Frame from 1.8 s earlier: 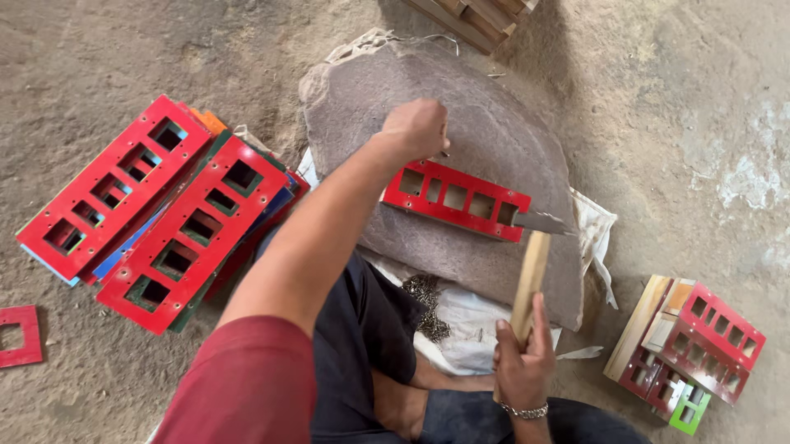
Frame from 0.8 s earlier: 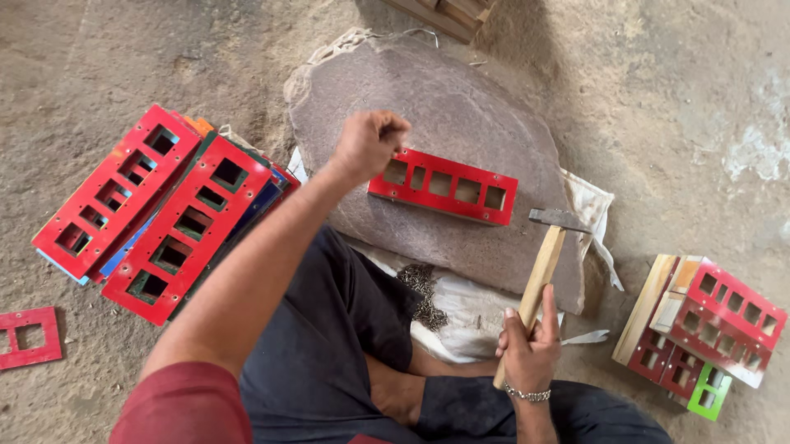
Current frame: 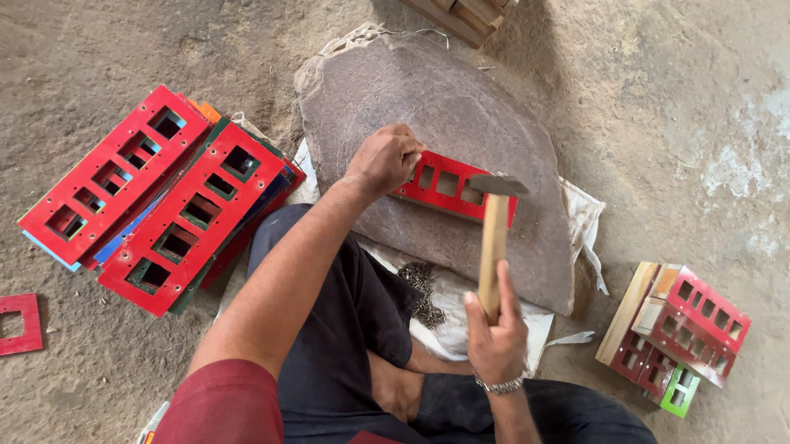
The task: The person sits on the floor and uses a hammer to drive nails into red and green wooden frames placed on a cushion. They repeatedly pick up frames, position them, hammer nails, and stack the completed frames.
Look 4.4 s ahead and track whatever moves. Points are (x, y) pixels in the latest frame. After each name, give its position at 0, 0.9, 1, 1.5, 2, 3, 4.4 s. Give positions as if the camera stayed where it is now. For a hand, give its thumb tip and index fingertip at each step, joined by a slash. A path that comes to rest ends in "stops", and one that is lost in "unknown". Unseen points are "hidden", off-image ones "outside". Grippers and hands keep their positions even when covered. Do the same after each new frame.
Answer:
wooden-handled hammer: (494, 241) (451, 200) (457, 197) (448, 202) (456, 200) (456, 202) (526, 274)
wooden box with red faceplate: (449, 187) (455, 190) (455, 187) (456, 190) (457, 188) (461, 187) (426, 172)
left hand: (419, 153)/(422, 150) (416, 152)/(420, 111) (417, 153)/(416, 110) (416, 153)/(415, 106) (417, 151)/(413, 104) (411, 144)/(405, 101) (425, 253)/(417, 193)
right hand: (470, 297)/(503, 264) (443, 251)/(464, 208) (445, 249)/(470, 207) (441, 254)/(462, 210) (446, 254)/(471, 211) (444, 242)/(456, 206) (501, 296)/(533, 272)

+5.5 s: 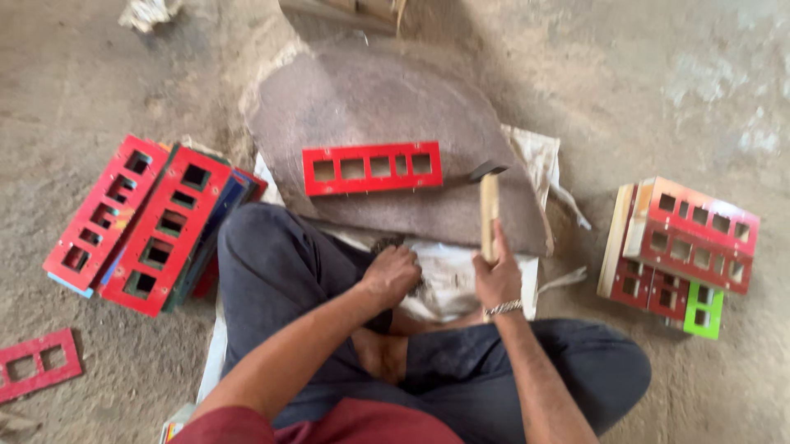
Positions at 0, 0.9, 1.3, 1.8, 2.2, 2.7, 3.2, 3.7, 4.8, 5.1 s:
wooden-handled hammer: (490, 212) (471, 214) (471, 215) (471, 221) (460, 217) (450, 194) (446, 197) (453, 191) (485, 169) (457, 196)
left hand: (407, 280)/(410, 277) (407, 219)/(409, 215) (398, 149)/(398, 143) (404, 158)/(407, 154) (413, 159)/(417, 155) (411, 156)/(410, 132) (413, 155)/(407, 128) (413, 155)/(407, 128) (405, 156)/(402, 122) (405, 153)/(402, 121)
right hand: (473, 254)/(497, 216) (458, 256)/(480, 220) (457, 258)/(480, 221) (458, 263)/(481, 227) (454, 265)/(474, 227) (445, 243)/(463, 201) (444, 245)/(459, 203) (447, 240)/(463, 198) (469, 227)/(492, 196) (451, 241)/(461, 226)

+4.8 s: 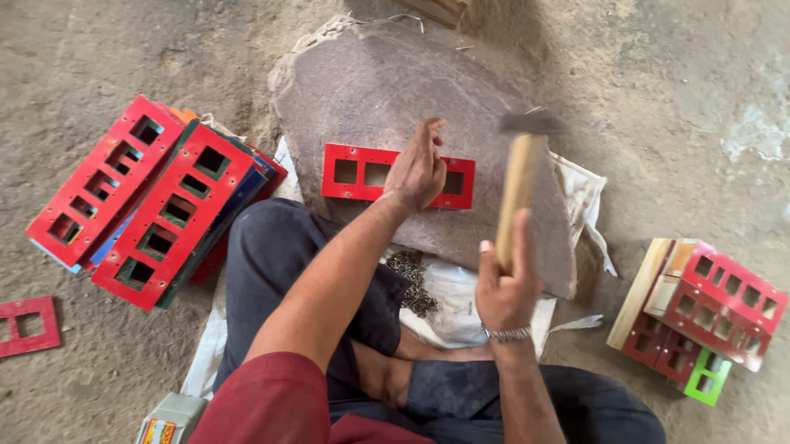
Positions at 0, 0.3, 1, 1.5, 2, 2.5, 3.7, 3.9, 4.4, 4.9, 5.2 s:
wooden-handled hammer: (516, 191) (478, 211) (524, 254) (528, 250) (526, 251) (522, 250) (522, 254) (529, 251) (475, 248) (453, 209) (443, 198)
wooden box with red faceplate: (397, 176) (397, 176) (396, 170) (396, 170) (396, 170) (395, 165) (437, 177) (441, 177) (443, 180) stops
left hand: (433, 159)/(437, 122) (434, 156)/(438, 121) (438, 161)/(444, 135) (415, 278)/(416, 276) (435, 257)/(421, 249) (339, 133)/(327, 142) (393, 142)/(397, 135) (399, 144)/(401, 141) (411, 150)/(413, 146) (413, 148)/(419, 138) (412, 153)/(416, 129)
right hand: (486, 249)/(518, 221) (463, 257)/(475, 241) (501, 287)/(539, 255) (506, 270)/(530, 243) (504, 269)/(529, 243) (501, 269)/(526, 243) (500, 274)/(527, 248) (501, 276)/(535, 250) (459, 298)/(493, 261) (443, 257)/(468, 212) (438, 249)/(460, 203)

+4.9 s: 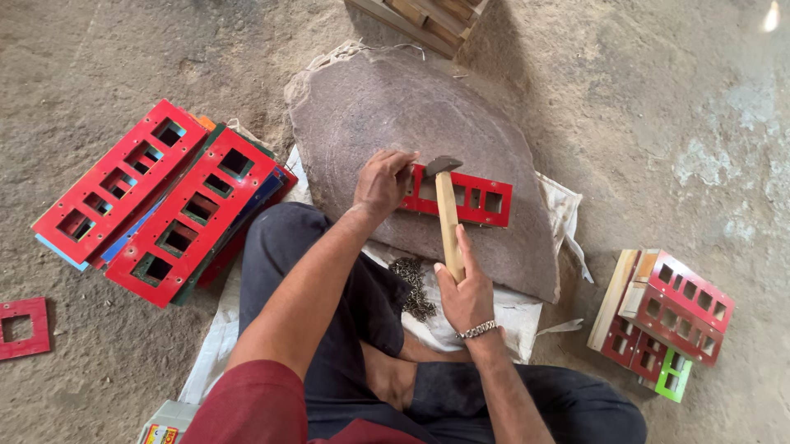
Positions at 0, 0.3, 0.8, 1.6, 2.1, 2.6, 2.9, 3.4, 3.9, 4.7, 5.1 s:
wooden-handled hammer: (448, 220) (439, 210) (445, 208) (512, 267) (525, 276) (518, 274) (517, 273) (523, 262) (451, 227) (449, 207) (448, 208)
left hand: (409, 164)/(414, 155) (408, 169)/(412, 146) (408, 167)/(402, 146) (396, 136)/(396, 134) (396, 154)/(393, 152) (400, 158)/(402, 152) (399, 160)/(400, 157) (406, 169)/(407, 163) (409, 170)/(413, 167) (410, 169)/(404, 136) (410, 167)/(401, 135)
right hand: (438, 265)/(463, 223) (433, 257)/(455, 214) (435, 257)/(459, 215) (489, 300)/(524, 271) (499, 300)/(534, 283) (496, 293)/(528, 273) (496, 292)/(526, 273) (492, 293)/(533, 271) (441, 273)/(467, 235) (439, 258)/(461, 216) (439, 259)/(461, 216)

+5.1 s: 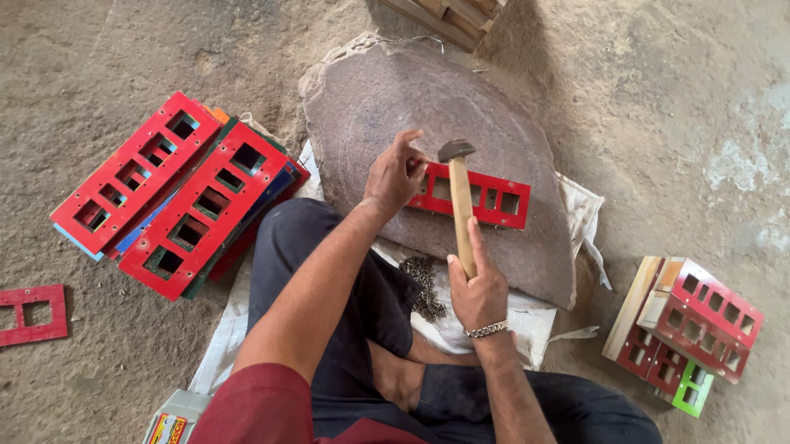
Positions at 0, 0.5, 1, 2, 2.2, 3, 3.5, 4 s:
wooden-handled hammer: (462, 207) (455, 211) (456, 213) (505, 217) (461, 200) (505, 273) (429, 250) (430, 223)
wooden box with red faceplate: (462, 194) (463, 195) (463, 195) (460, 192) (464, 194) (451, 180) (643, 256) (655, 368)
left hand: (424, 164)/(416, 130) (422, 165)/(419, 134) (422, 164)/(415, 130) (411, 154)/(405, 128) (414, 157)/(407, 130) (416, 208)/(441, 155) (538, 255)/(571, 221) (592, 380)/(619, 359)
right hand: (450, 258)/(475, 216) (446, 262)/(468, 219) (446, 262)/(472, 220) (465, 247)/(503, 226) (450, 253)/(473, 216) (481, 291)/(514, 273) (421, 247)/(449, 237) (401, 245)/(425, 232)

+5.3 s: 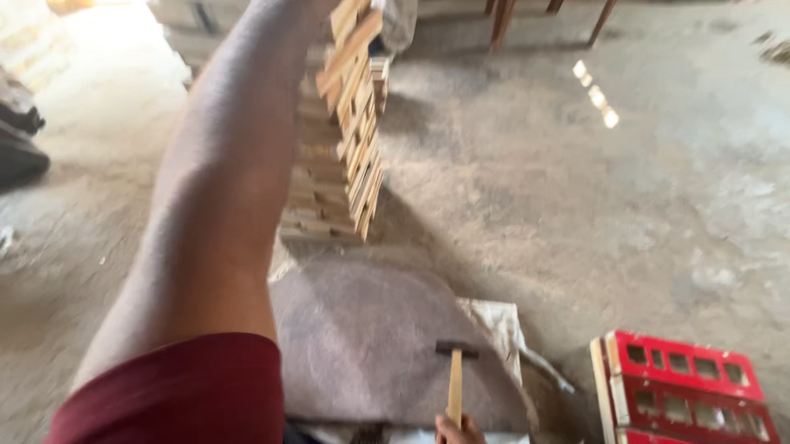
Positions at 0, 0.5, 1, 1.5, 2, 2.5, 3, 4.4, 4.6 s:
wooden-handled hammer: (456, 386) (456, 399) (486, 404) (498, 403) (484, 372) (493, 379) (433, 388) (507, 380) (505, 387)
open wooden box frame: hidden (439, 84) (363, 355) (377, 345) (377, 355) (378, 355) (407, 346) (386, 338) (386, 338)
left hand: (362, 43)/(361, 33) (396, 118)/(392, 90) (330, 396)/(330, 382) (347, 340)/(344, 336) (342, 372)/(350, 336) (347, 366)/(355, 331) (368, 373)/(358, 358) (224, 440)/(173, 417) (205, 438)/(165, 431)
right hand: (436, 400)/(441, 404) (444, 413)/(445, 422) (473, 417)/(476, 420) (494, 417)/(486, 413) outside/(490, 414) (472, 437)/(491, 417) outside/(436, 434) (491, 406)/(498, 413) (484, 415)/(487, 421)

